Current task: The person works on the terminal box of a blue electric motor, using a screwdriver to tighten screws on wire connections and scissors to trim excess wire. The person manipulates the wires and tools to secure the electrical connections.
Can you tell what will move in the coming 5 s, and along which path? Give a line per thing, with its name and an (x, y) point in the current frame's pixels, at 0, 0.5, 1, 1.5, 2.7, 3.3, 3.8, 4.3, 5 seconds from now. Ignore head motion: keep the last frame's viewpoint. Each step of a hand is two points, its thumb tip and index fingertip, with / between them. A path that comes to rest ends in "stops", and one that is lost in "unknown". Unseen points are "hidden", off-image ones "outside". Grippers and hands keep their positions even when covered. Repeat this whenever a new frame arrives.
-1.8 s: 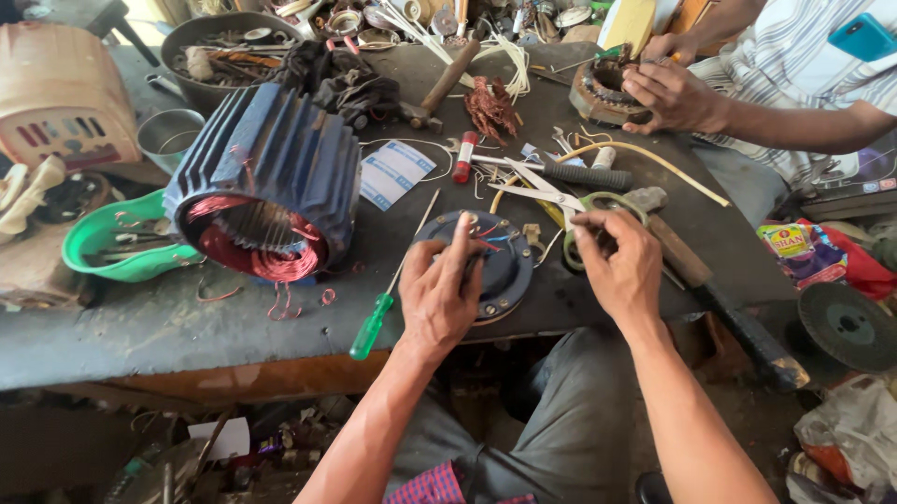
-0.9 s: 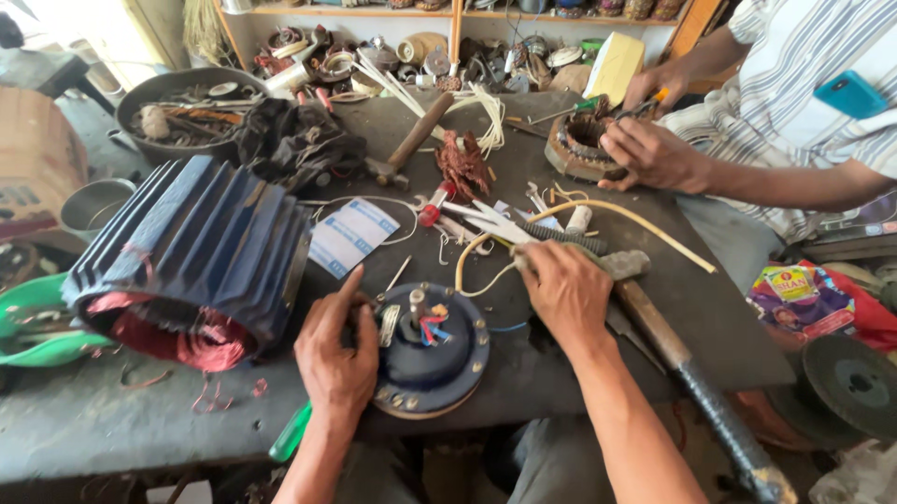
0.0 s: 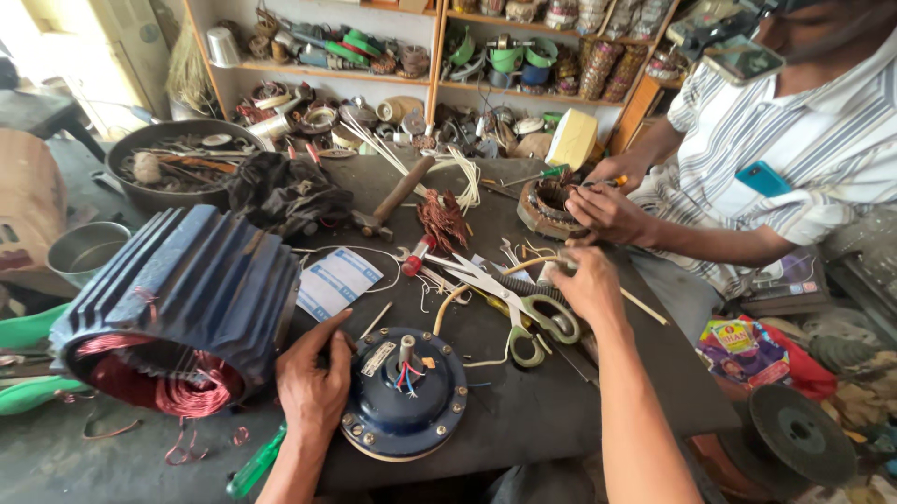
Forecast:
white cylindrical capacitor with wire leads: (568, 262) (563, 262) (569, 262) (461, 334) (472, 330) (473, 359) (478, 383) (401, 465) outside
left hand: (338, 332)/(343, 312) (334, 333)/(340, 313) (334, 340)/(341, 318) (347, 341)/(342, 313) (406, 310)/(398, 267) (423, 336)/(374, 253) (435, 368)/(370, 269) (395, 461)/(325, 349) outside/(307, 438)
right hand: (542, 272)/(557, 251) (563, 247)/(561, 252) (569, 256)/(573, 251) (449, 336)/(456, 309) (464, 326)/(466, 307) (448, 328)/(449, 312) (456, 355)/(467, 339) (453, 408)/(454, 374) outside

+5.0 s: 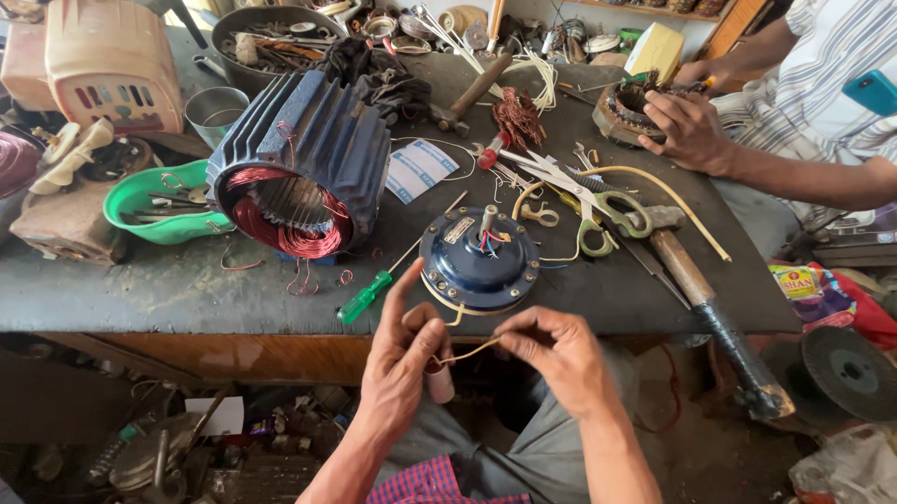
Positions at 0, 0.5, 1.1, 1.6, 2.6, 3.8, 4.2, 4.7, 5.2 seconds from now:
white cylindrical capacitor with wire leads: (439, 381) (439, 347) hidden hidden hidden hidden hidden hidden hidden
left hand: (443, 323)/(419, 263) (481, 299)/(473, 241) (468, 258)/(461, 193) (473, 260)/(465, 196) (481, 280)/(470, 230) (479, 271)/(453, 208) stops
right hand: (503, 343)/(501, 337) (500, 279)/(504, 272) (493, 264)/(499, 240) (495, 256)/(500, 251) (505, 264)/(506, 277) (499, 268)/(507, 263) (508, 262)/(505, 284) (500, 265)/(510, 261) (511, 258)/(505, 279)

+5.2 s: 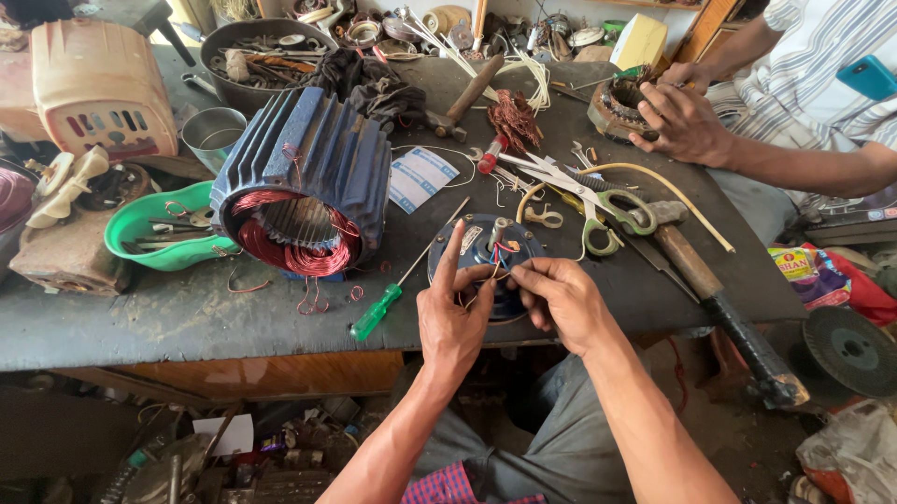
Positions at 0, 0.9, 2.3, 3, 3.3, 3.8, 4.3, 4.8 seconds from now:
left hand: (491, 282)/(454, 220) (488, 283)/(447, 220) (494, 249)/(480, 175) (494, 252)/(487, 180) (494, 254)/(490, 181) (489, 261)/(490, 188) (489, 267)/(490, 204) (485, 267)/(481, 199)
right hand: (519, 266)/(514, 287) (507, 280)/(515, 264) (525, 252)/(521, 236) (517, 245)/(522, 238) (520, 244)/(524, 238) (523, 250)/(526, 247) (522, 253)/(522, 270) (528, 258)/(526, 247)

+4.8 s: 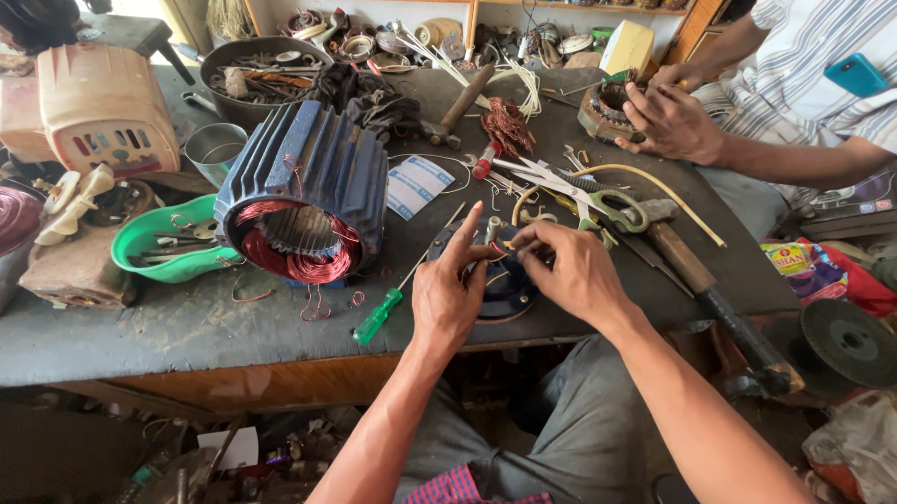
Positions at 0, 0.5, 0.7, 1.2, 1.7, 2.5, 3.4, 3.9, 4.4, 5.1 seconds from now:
right hand: (522, 256)/(521, 246) (510, 260)/(521, 254) (510, 252)/(510, 263) (513, 256)/(519, 239) (509, 254)/(508, 263) (515, 260)/(505, 252) (506, 255)/(514, 247) (518, 255)/(522, 234) (511, 250)/(510, 238) (503, 330)/(514, 297)

